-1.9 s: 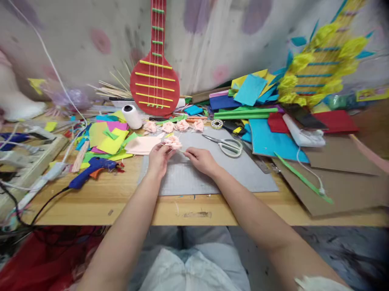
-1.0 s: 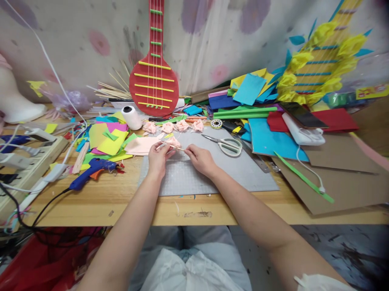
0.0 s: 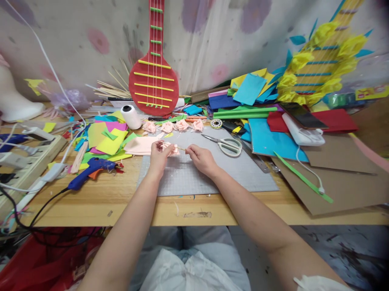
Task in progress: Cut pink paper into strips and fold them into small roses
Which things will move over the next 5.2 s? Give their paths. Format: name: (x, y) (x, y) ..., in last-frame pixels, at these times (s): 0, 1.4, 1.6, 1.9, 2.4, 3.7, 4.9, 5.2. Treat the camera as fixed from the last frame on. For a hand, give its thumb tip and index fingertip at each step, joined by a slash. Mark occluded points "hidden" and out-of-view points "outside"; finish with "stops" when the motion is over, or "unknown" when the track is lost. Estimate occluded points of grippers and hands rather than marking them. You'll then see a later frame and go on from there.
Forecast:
small pink paper rose: hidden (175, 148) (176, 145) (177, 147) (176, 145) (161, 145) (187, 147) (185, 143)
thin wooden stick: (181, 150) (183, 152) (183, 148) (184, 150) (184, 150) (208, 137) (201, 153) (205, 147)
right hand: (187, 150)/(185, 154) (186, 152)/(185, 156) (188, 150)/(186, 153) (188, 151)/(188, 154) (186, 152)/(188, 154) (211, 138)/(212, 142) (197, 141)/(194, 142) (203, 137)/(199, 135)

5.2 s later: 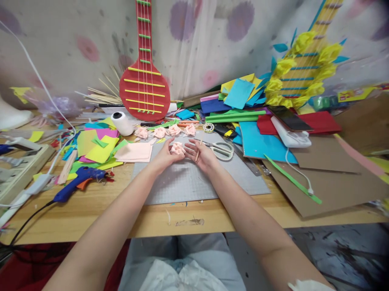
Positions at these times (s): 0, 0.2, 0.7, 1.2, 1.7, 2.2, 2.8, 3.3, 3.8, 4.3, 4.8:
small pink paper rose: (177, 149) (175, 150) (173, 140) stops
thin wooden stick: (198, 153) (197, 154) (199, 154) (198, 153) (212, 132) (213, 127) (219, 140) hidden hidden hidden hidden
pale pink paper sheet: (134, 152) (134, 152) (134, 152) (134, 152) (134, 152) (134, 152) (142, 153) (125, 125) (143, 139) (164, 156) (161, 151)
left hand: (186, 156)/(177, 138) (183, 158)/(176, 142) (179, 147)/(166, 128) (177, 146)/(178, 136) (170, 148)/(170, 138) (140, 157)/(140, 152) (140, 154)/(140, 155) (109, 129)/(109, 128) unknown
right hand: (195, 142)/(190, 141) (194, 142)/(190, 141) (194, 144)/(191, 143) (194, 143)/(191, 143) (203, 138)/(198, 139) (207, 135)/(204, 137) (220, 144)/(220, 139) (219, 145)/(214, 146) (191, 146)/(193, 133) (175, 160)/(177, 150) (194, 147)/(194, 143)

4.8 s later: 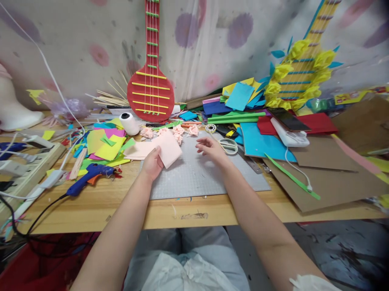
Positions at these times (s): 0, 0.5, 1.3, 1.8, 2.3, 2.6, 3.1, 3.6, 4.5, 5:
pale pink paper sheet: (167, 149) (156, 149) (154, 149) (154, 148) (158, 148) (156, 147) (153, 149) (149, 141) (147, 142) (143, 143)
white-handled scissors: (224, 145) (224, 145) (224, 145) (218, 145) (199, 134) (176, 139) (175, 149) (189, 144) (182, 164) (180, 163)
left hand: (162, 146)/(165, 141) (156, 147)/(156, 140) (158, 152)/(156, 140) (148, 144)/(154, 137) (150, 144)/(158, 138) (147, 143)/(157, 136) (160, 146)/(163, 138) (152, 145)/(148, 139) (150, 144)/(146, 141) (147, 143)/(143, 141)
right hand: (198, 145)/(198, 142) (232, 147)/(229, 145) (219, 137)/(217, 135) (230, 150)/(226, 146) (190, 145)/(195, 141) (166, 148)/(172, 144) (165, 150)/(169, 151) (178, 152)/(183, 149) (188, 145)/(181, 177) (186, 145)/(178, 177)

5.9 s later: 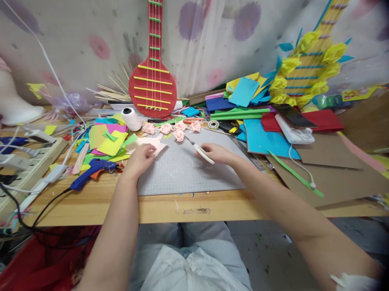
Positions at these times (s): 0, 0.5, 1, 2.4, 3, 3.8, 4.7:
pale pink paper sheet: (153, 145) (153, 147) (152, 146) (154, 146) (156, 145) (159, 144) (165, 143)
white-handled scissors: (198, 150) (198, 153) (196, 157) (189, 154) (186, 155) (193, 152) (192, 148)
left hand: (153, 156)/(156, 151) (157, 161)/(161, 152) (155, 158)/(158, 150) (159, 152)/(160, 151) (159, 150)/(160, 148) (164, 150)/(169, 148) (168, 154)/(173, 151)
right hand: (193, 153)/(200, 156) (193, 157)/(199, 159) (190, 159)/(196, 161) (185, 158)/(192, 158) (191, 142)/(183, 164) (196, 139)/(188, 164) (198, 132)/(188, 159)

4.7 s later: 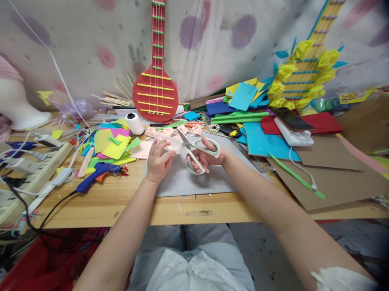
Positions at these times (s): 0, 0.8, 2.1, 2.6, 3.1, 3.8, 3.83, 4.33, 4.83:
pale pink paper sheet: (168, 145) (160, 143) (165, 150) (163, 146) (164, 147) (166, 149) stops
white-handled scissors: (194, 150) (185, 150) (194, 156) (192, 156) (196, 156) (190, 156) (190, 156) (191, 156) (187, 152)
left hand: (171, 157)/(176, 154) (161, 146)/(162, 141) (156, 143)/(160, 141) (170, 149)/(167, 144) (170, 150)/(165, 144) (175, 152)/(171, 148) (175, 152)/(171, 148) (176, 153)/(173, 147) (177, 155)/(174, 148)
right hand: (200, 135)/(190, 161) (195, 138)/(179, 158) (203, 140)/(191, 167) (200, 143)/(189, 168) (203, 149)/(195, 166) (198, 144)/(187, 167) (198, 144)/(188, 167) (199, 145)/(190, 167) (192, 144)/(186, 161)

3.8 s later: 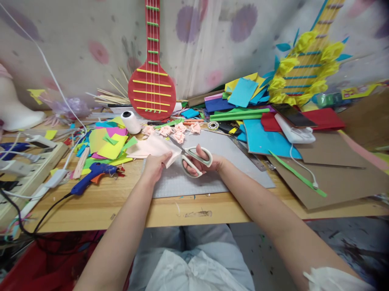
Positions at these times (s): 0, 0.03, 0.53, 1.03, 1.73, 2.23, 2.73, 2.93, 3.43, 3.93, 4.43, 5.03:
pale pink paper sheet: (163, 149) (163, 149) (166, 149) (166, 148) (170, 156) (178, 164) (177, 136) (174, 136) (166, 143) (152, 143) (156, 144) (167, 144)
white-handled scissors: (188, 155) (188, 155) (189, 155) (185, 151) (196, 138) (190, 142) (202, 139) (199, 140) (194, 142) (191, 160) (193, 156) (197, 153)
left hand: (172, 152)/(169, 148) (172, 152)/(169, 148) (174, 153)/(170, 146) (175, 154)/(171, 147) (177, 166)/(176, 158) (169, 173)/(176, 165) (158, 138)/(166, 137) (171, 142)/(172, 141) (167, 144)/(164, 139) (153, 145)/(150, 139) (157, 146)/(153, 139) (168, 147)/(162, 139)
right hand: (196, 143)/(186, 167) (196, 143)/(186, 167) (198, 145)/(188, 167) (190, 143)/(184, 161) (192, 138)/(191, 144) (186, 157)/(188, 149) (189, 139)/(195, 140) (184, 140)/(192, 140) (186, 137)/(187, 146) (195, 143)/(192, 175) (199, 140)/(194, 172) (206, 136)/(190, 166)

